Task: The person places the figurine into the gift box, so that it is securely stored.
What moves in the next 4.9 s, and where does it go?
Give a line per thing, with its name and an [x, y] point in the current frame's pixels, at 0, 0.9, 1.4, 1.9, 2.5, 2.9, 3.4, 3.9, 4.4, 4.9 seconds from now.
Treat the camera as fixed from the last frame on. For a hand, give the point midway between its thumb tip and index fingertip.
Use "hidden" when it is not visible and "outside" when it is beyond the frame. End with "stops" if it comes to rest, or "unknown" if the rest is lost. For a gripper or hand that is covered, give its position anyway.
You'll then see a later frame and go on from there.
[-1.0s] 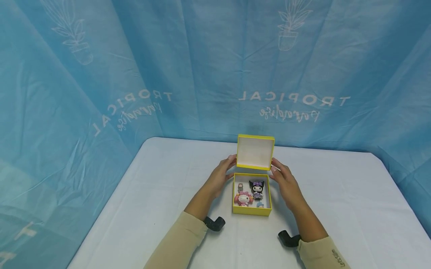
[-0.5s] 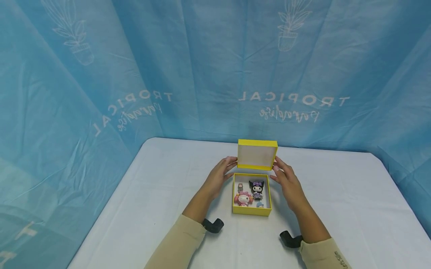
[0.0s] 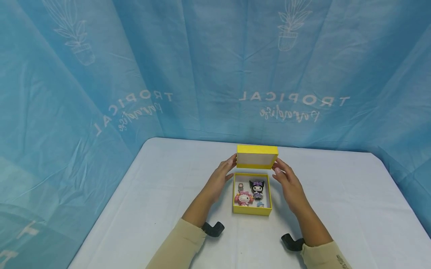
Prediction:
yellow gift box lid: [257, 156] [257, 166] [256, 171] [256, 174] [255, 178] [254, 182] [253, 185] [253, 187] stops
left hand: [228, 156] [228, 163] [228, 166] [228, 170] [229, 177] [230, 181] [231, 185] [230, 187] [231, 189] [233, 190]
right hand: [267, 163] [269, 168] [268, 171] [268, 174] [268, 179] [266, 181] [262, 186] [261, 189] stops

